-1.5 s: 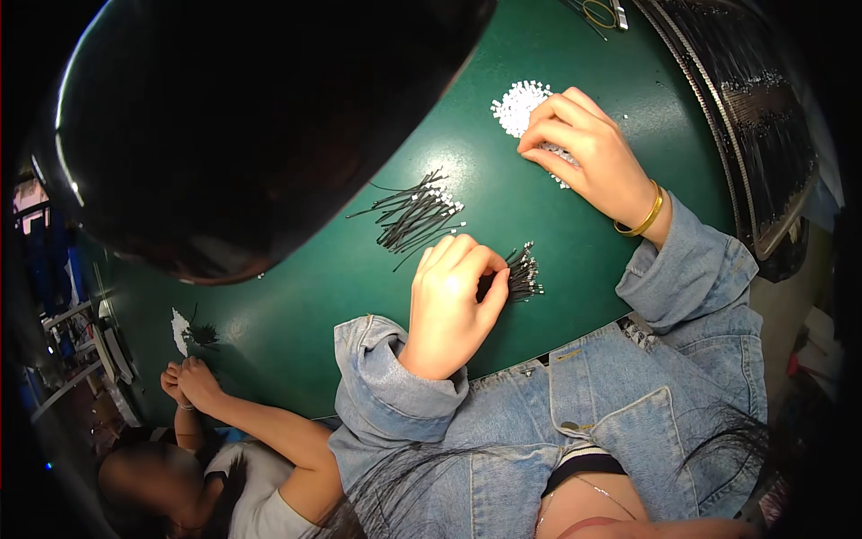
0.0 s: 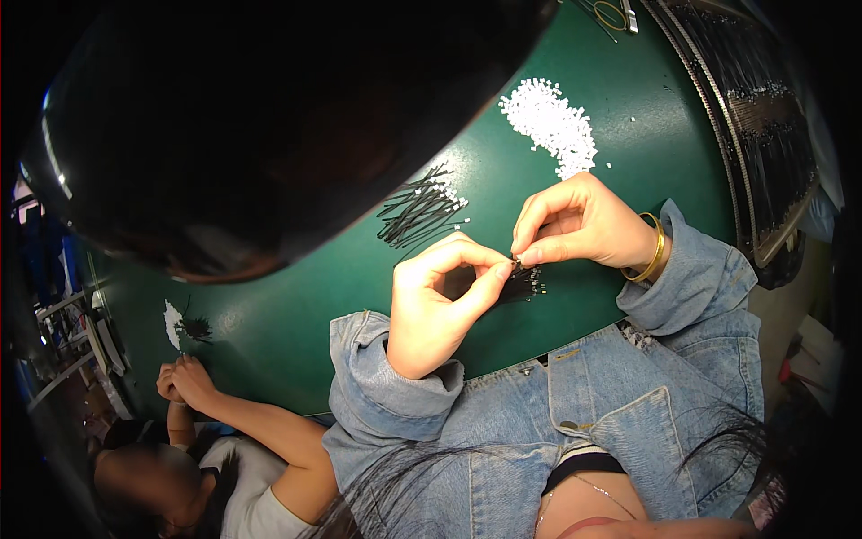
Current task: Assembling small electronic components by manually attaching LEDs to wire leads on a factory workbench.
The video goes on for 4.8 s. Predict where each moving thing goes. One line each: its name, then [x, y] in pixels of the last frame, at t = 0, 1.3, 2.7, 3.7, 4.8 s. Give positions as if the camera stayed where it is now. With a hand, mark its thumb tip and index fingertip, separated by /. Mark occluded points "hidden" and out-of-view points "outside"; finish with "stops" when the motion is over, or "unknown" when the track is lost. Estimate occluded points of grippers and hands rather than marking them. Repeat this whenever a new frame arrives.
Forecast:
black wire lead: [513, 264] [496, 239] hidden hidden hidden
small white plastic cap: [516, 257] [505, 237] hidden hidden hidden
left hand: [504, 270]/[506, 267] [490, 252]/[486, 243] [493, 263]/[491, 263] [500, 272]/[502, 268] [513, 275]/[514, 269]
right hand: [529, 262]/[522, 253] [526, 229]/[521, 220] [528, 228]/[516, 220] [526, 257]/[516, 252] [532, 272]/[530, 253]

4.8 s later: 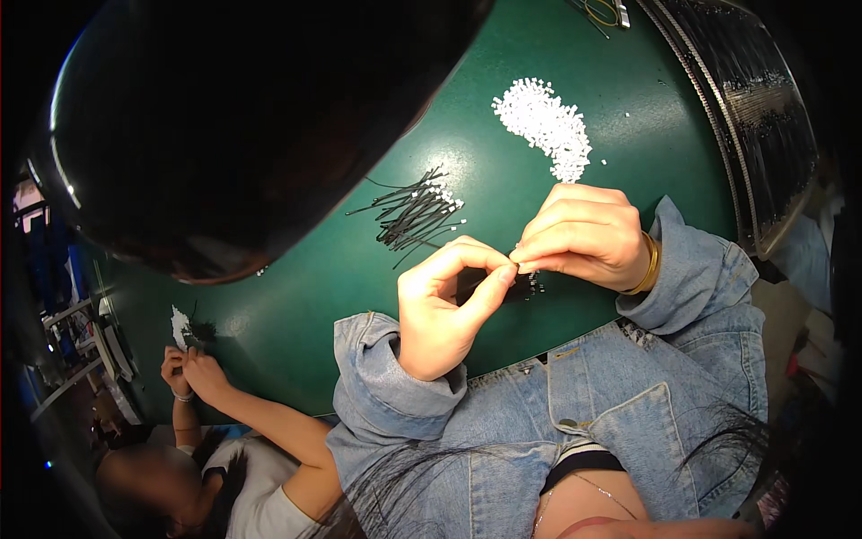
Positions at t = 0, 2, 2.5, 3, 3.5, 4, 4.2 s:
black wire lead: hidden [511, 262] [513, 266] [513, 268] [506, 256] [500, 245] hidden
left hand: [510, 274]/[511, 269] [502, 268]/[500, 266] [505, 270]/[501, 269] [506, 272]/[503, 272] [510, 276]/[509, 271] [492, 258]/[490, 249] [472, 245]/[469, 234]
right hand: [528, 270]/[525, 252] [526, 260]/[513, 252] [526, 266]/[527, 254] [526, 261]/[533, 256] [526, 270]/[526, 262] [528, 241]/[518, 233] [558, 153]/[549, 138]

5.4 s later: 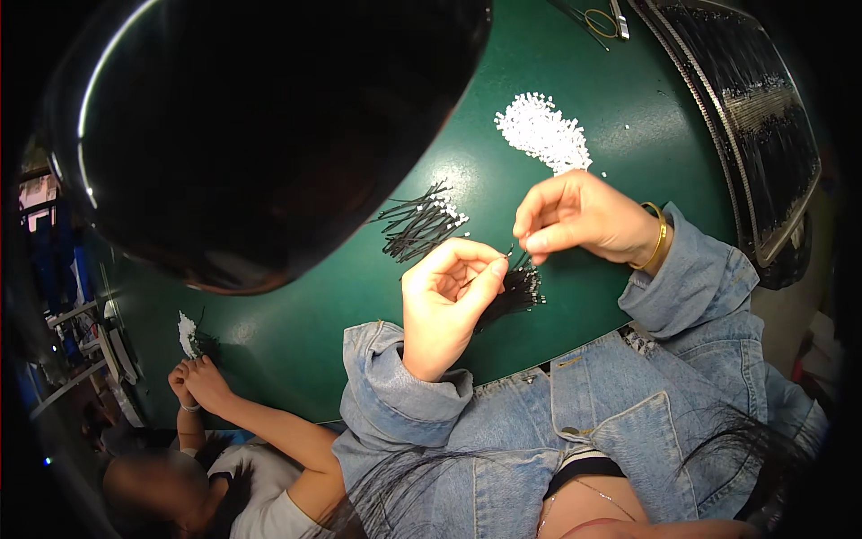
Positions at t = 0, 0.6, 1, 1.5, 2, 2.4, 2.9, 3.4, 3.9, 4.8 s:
small white plastic cap: [524, 244] [515, 266] [514, 276] hidden hidden hidden hidden hidden hidden hidden
left hand: [502, 263]/[499, 257] [507, 274]/[503, 275] [510, 283]/[504, 282] [513, 287]/[511, 284] [479, 253]/[474, 239] [501, 257]/[496, 250] [508, 261]/[509, 259] [509, 272]/[510, 268] stops
right hand: [530, 239]/[520, 233] [526, 270]/[515, 264] [528, 278]/[520, 270] [528, 280]/[522, 276] [555, 166]/[546, 153] [552, 172]/[555, 163] [549, 180]/[547, 173] [530, 264]/[519, 256] [521, 257]/[516, 256] [523, 262]/[525, 255]

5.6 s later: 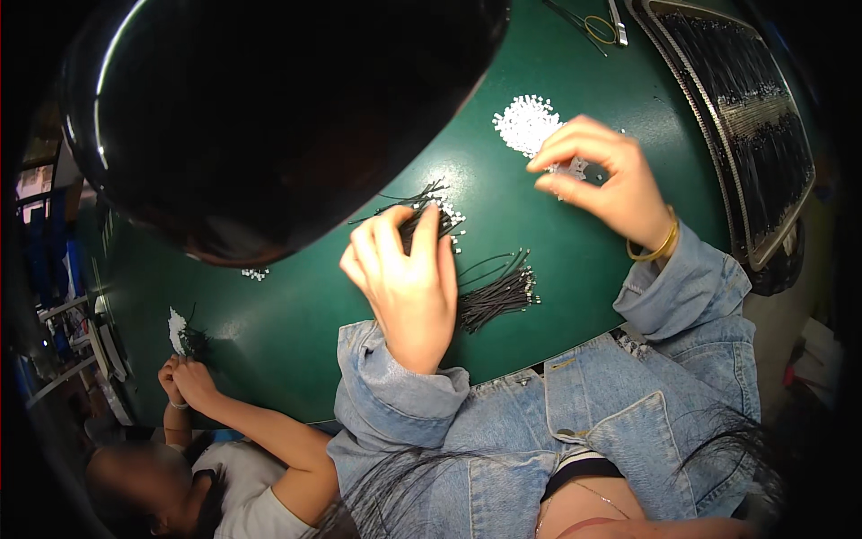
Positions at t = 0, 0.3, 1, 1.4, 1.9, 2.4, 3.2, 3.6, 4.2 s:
small white plastic cap: hidden hidden [512, 246] [513, 246] [519, 255] [520, 262] [523, 273] hidden hidden
left hand: [457, 241]/[455, 224] [493, 261]/[492, 247] [502, 261]/[509, 256] [501, 260]/[503, 256] [509, 266]/[506, 263] [510, 269]/[508, 267] [515, 277]/[516, 273] [451, 245]/[446, 231] [489, 275]/[486, 269]
right hand: [545, 192]/[542, 179] [551, 166]/[555, 159] [519, 238]/[509, 242] [520, 236]/[511, 238] [525, 260]/[515, 247] unknown

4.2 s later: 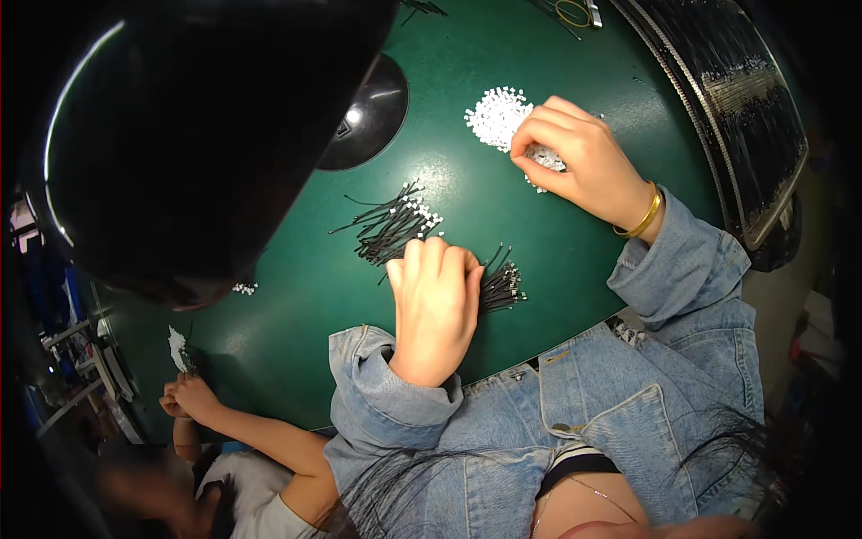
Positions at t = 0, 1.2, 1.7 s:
left hand: [473, 274]/[468, 268] [488, 277]/[482, 275] [488, 278]/[487, 278]
right hand: [526, 165]/[528, 157] [504, 260]/[493, 257] [506, 270]/[502, 263]

